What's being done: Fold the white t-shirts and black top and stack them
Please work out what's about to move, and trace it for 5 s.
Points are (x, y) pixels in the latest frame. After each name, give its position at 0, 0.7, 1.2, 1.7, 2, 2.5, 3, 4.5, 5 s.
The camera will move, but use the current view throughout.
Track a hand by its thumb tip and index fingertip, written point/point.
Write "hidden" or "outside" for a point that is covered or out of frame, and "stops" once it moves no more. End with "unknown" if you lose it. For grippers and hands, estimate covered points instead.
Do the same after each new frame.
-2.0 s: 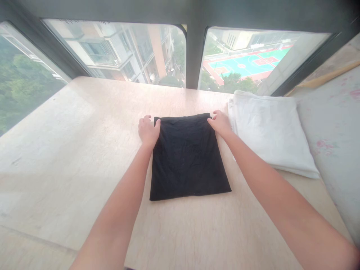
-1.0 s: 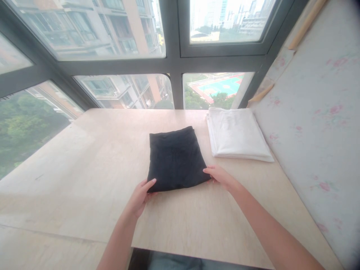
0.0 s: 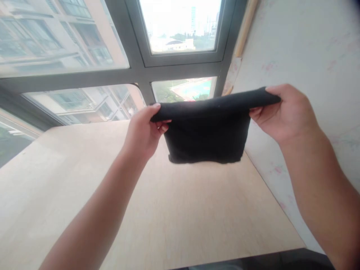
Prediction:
left hand: (159, 106)/(162, 109) (195, 149)/(194, 155) (195, 149)/(194, 154) (190, 120)/(189, 123) (188, 114)/(187, 115) (192, 112)/(190, 111) (190, 109)/(189, 111) (194, 113)/(190, 112) (189, 115)/(187, 111)
right hand: (267, 91)/(269, 94) (238, 148)/(238, 149) (239, 148)/(239, 149) unknown

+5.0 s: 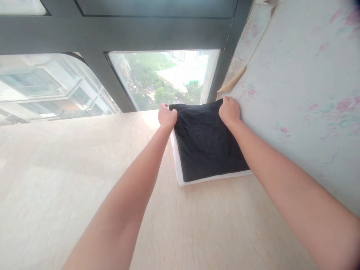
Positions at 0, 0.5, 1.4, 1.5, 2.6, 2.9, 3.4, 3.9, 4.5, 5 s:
black top: (206, 142) (204, 143) (212, 152) stops
left hand: (178, 113)/(174, 107) (178, 142)/(174, 131) outside/(181, 250) outside/(180, 255) outside/(179, 257) outside/(179, 259) outside/(179, 262) stops
right hand: (222, 105)/(221, 102) (223, 127)/(224, 119) (185, 261)/(178, 232) (180, 265)/(173, 235) outside/(173, 241) outside/(173, 243) outside/(174, 245) outside/(176, 245) outside/(176, 247) outside/(176, 248)

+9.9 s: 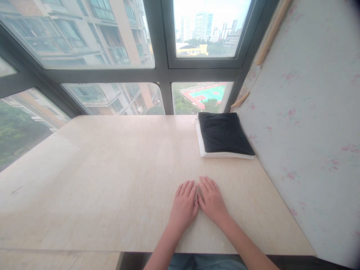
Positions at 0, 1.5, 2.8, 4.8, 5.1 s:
black top: (223, 133) (219, 135) (159, 85) (113, 139) hidden
left hand: (195, 200)/(198, 187) (200, 202)/(199, 182) (143, 185)/(132, 178) (18, 88)/(41, 100) unknown
right hand: (201, 194)/(197, 185) (222, 120)/(222, 122) unknown

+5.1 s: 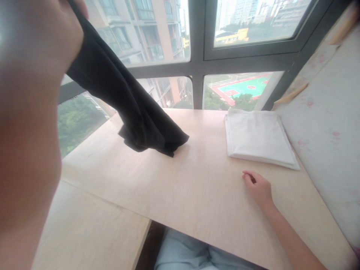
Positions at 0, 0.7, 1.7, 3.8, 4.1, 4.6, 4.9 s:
white t-shirt: (259, 137) (259, 137) (252, 134) (152, 167) stops
right hand: (246, 176)/(243, 175) (246, 175)/(242, 174) (256, 129)/(259, 127) (169, 171)/(165, 172) (229, 138)/(228, 134) (259, 132)/(258, 132) (269, 125)/(266, 125)

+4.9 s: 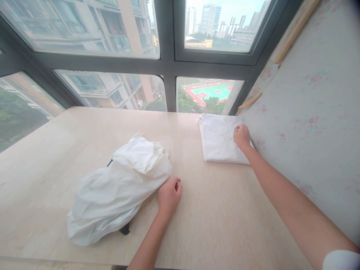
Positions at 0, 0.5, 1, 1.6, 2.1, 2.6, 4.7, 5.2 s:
white t-shirt: (224, 138) (225, 139) (225, 138) (226, 136) (234, 150) (230, 149) (116, 176) (116, 176)
right hand: (236, 130)/(234, 130) (229, 137)/(230, 137) (230, 136)/(231, 136) (241, 131)/(241, 132) (236, 191)/(236, 193) (233, 153)/(234, 154) (178, 170)/(173, 168) (227, 141)/(229, 135)

